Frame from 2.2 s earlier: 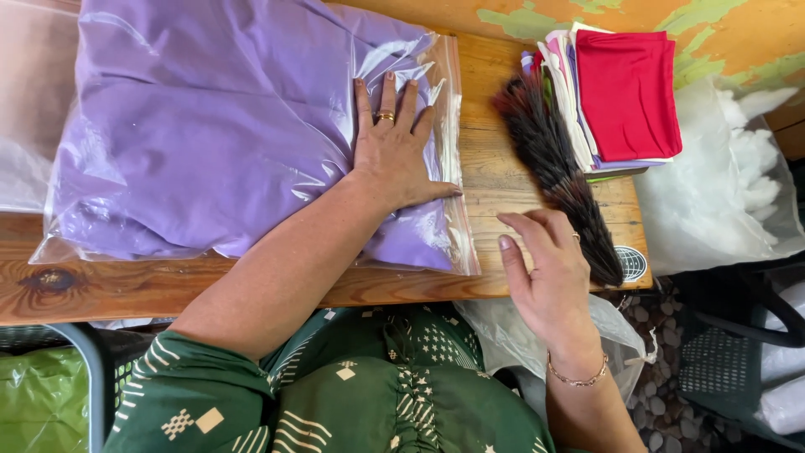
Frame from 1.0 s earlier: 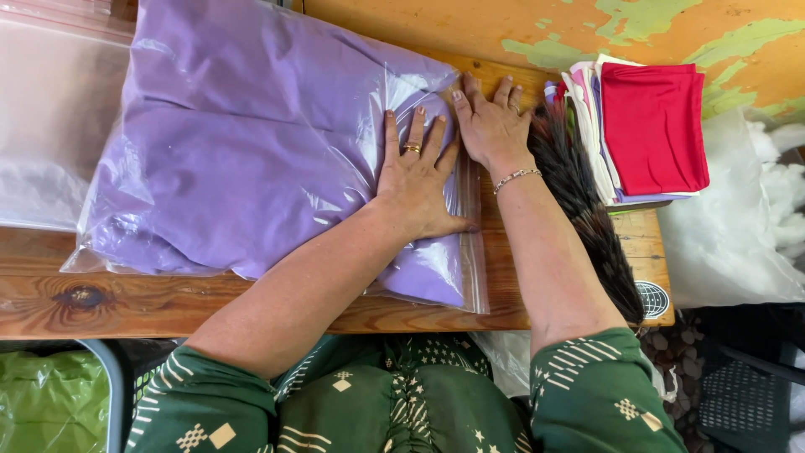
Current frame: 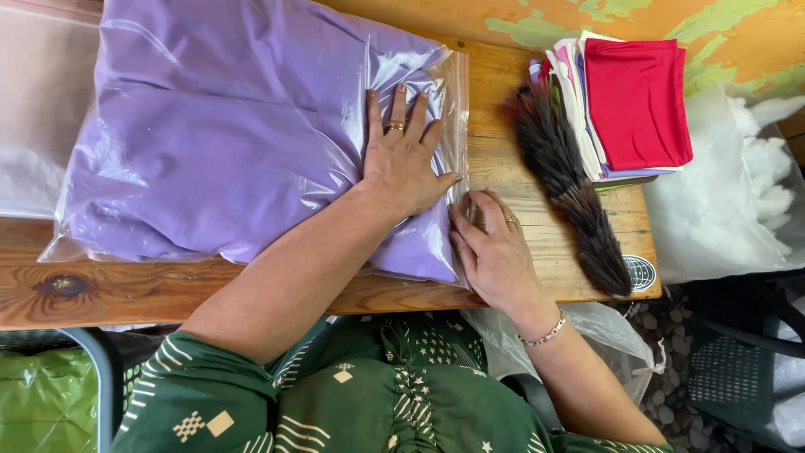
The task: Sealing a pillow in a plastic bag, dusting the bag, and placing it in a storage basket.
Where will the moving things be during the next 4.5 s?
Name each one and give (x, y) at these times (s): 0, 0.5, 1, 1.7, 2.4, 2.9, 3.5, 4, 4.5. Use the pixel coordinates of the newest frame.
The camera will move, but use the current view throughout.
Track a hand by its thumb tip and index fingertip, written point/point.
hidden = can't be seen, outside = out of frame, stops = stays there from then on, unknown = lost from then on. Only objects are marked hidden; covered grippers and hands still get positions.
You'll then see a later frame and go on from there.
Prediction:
purple pillow in clear zip bag: (267, 136) (267, 141) (266, 142) (284, 153) (312, 177) (313, 195) (324, 184) (344, 175) (362, 194)
dark feather duster: (569, 186) (569, 186) (569, 186) (569, 186) (569, 186) (558, 173) (412, 184) (378, 105) (499, 100)
right hand: (451, 235)/(448, 209) (449, 283)/(451, 254) (447, 292)/(458, 273) (502, 263)/(500, 263) (492, 212)/(494, 210) (572, 231)/(601, 214) (503, 281)/(497, 249) (466, 220)/(449, 183) (537, 174)/(531, 143)

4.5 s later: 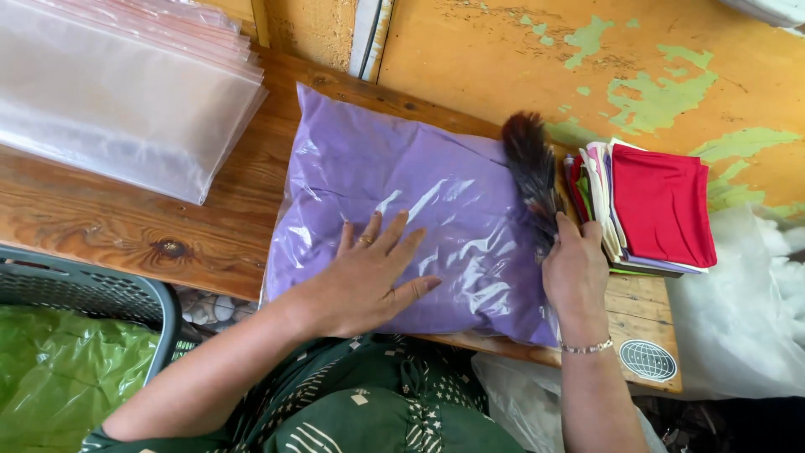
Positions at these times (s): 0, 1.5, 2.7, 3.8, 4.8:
purple pillow in clear zip bag: (413, 220) (414, 220) (424, 231) (437, 166) (417, 238)
dark feather duster: (533, 179) (433, 244) (437, 223) hidden (577, 256)
left hand: (436, 284)/(420, 236) (357, 156)/(335, 113) (375, 177)/(366, 142) (342, 129)/(335, 97) (412, 265)/(406, 210)
right hand: (560, 242)/(557, 217) (493, 315)/(489, 291) (507, 292)/(495, 268) (559, 184)/(568, 180) (590, 327)/(600, 332)

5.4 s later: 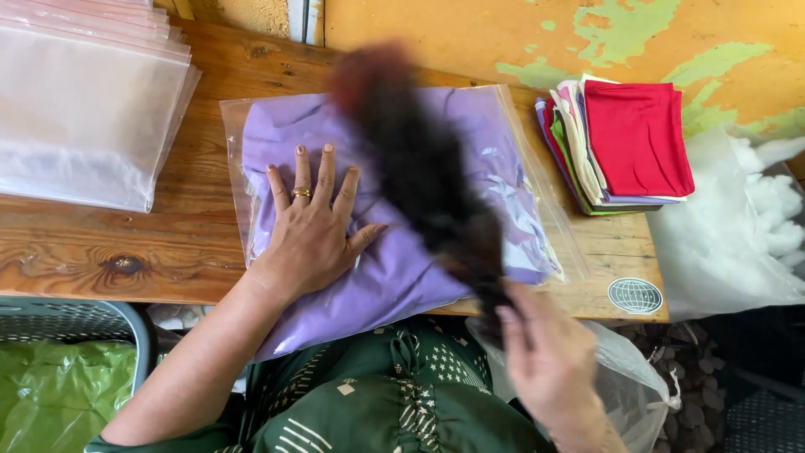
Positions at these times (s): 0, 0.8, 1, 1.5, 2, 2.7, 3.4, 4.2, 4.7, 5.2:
purple pillow in clear zip bag: (390, 211) (398, 197) (398, 200) (396, 197) (388, 198) (423, 198) (420, 200) (413, 200) (416, 201) (404, 202)
dark feather duster: (428, 182) (332, 189) (418, 146) (346, 204) (523, 157) (377, 177) (428, 205) (500, 174) (384, 235) (520, 150)
left hand: (383, 228)/(352, 169) (386, 228)/(369, 183) (390, 229)/(363, 173) (373, 231)/(366, 197) (392, 226)/(365, 164) (404, 230)/(400, 196) (421, 219)/(387, 133) (409, 229)/(378, 163) (389, 234)/(378, 165) (406, 231)/(375, 165)
right hand: (506, 313)/(504, 289) (433, 271)/(424, 243) (476, 239)/(466, 199) (438, 285)/(426, 250) (543, 262)/(551, 231) (470, 271)/(445, 240) (503, 291)/(495, 258) (541, 264)/(541, 233) (491, 299)/(471, 266) (559, 262)/(561, 231)

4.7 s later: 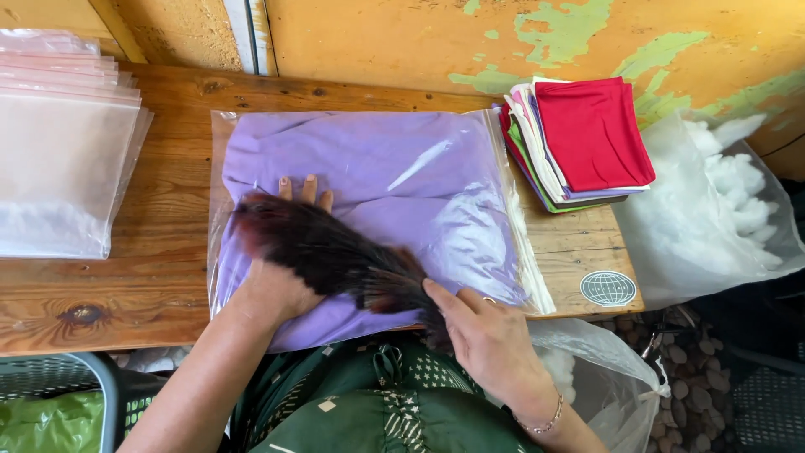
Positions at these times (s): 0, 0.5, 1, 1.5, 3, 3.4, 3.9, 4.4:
purple pillow in clear zip bag: (371, 224) (358, 227) (357, 229) (353, 228) (379, 217) (373, 212) stops
dark feather duster: (340, 262) (463, 164) (495, 188) (504, 189) (483, 147) (354, 235) (370, 175) (469, 151)
left hand: (348, 259)/(329, 193) (363, 255)/(327, 193) (360, 257)/(324, 200) (362, 259)/(325, 202) (388, 237)/(361, 182) (364, 246)/(348, 199) (376, 239)/(340, 188) (376, 240)/(341, 188)
right hand: (453, 313)/(429, 282) (515, 269)/(512, 239) (529, 261)/(530, 253) (479, 269)/(505, 232) (520, 217)/(518, 204) (451, 270)/(427, 250) (453, 265)/(434, 230) (510, 243)/(502, 210)

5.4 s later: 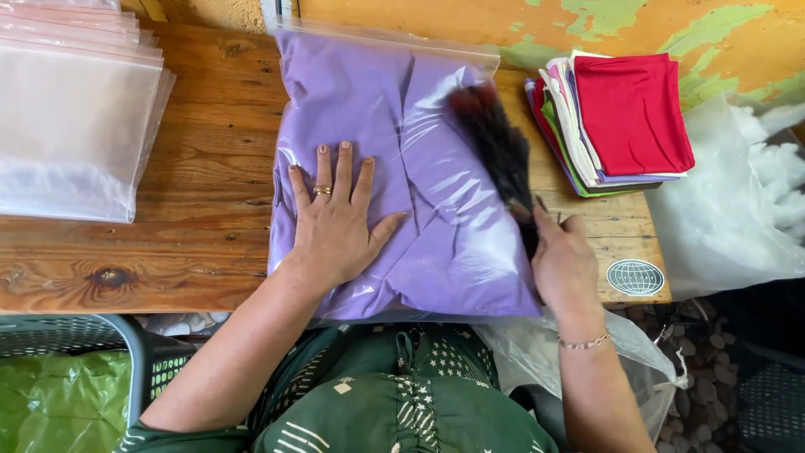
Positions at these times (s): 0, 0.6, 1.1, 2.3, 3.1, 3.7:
dark feather duster: (501, 157) (488, 164) (362, 202) (379, 105) (483, 171) (547, 154)
left hand: (404, 216)/(369, 161) (401, 217)/(367, 163) (387, 217)/(366, 165) (454, 228)/(443, 171) (394, 172)/(389, 119) (394, 150)/(384, 129)
right hand: (543, 237)/(533, 210) (539, 244)/(530, 218) (460, 251)/(434, 224) (459, 175)/(436, 144) (525, 257)/(520, 225) (561, 220)/(569, 193)

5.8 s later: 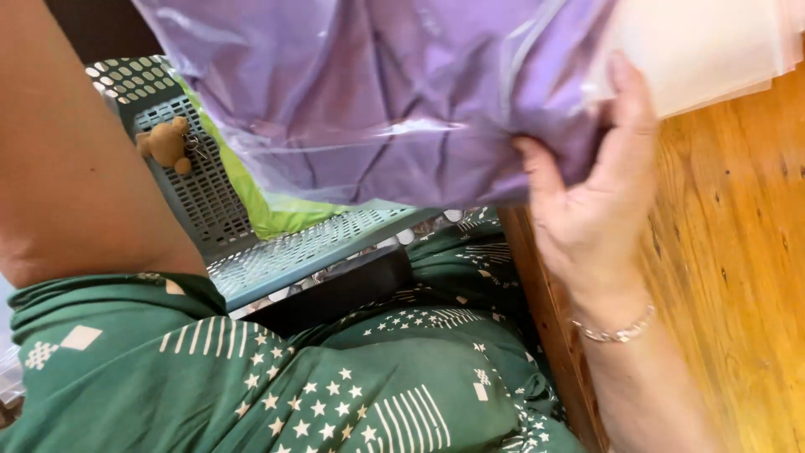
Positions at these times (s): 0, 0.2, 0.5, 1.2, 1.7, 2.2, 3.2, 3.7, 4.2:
purple pillow in clear zip bag: (384, 82) (298, 79) (290, 94) (285, 98) (288, 99) (269, 83) (715, 347) stops
right hand: (524, 138)/(619, 67) (433, 140)/(460, 90) (403, 151)/(407, 111) (423, 163)/(403, 147) (412, 165)/(407, 159) (401, 168)/(404, 156) unknown

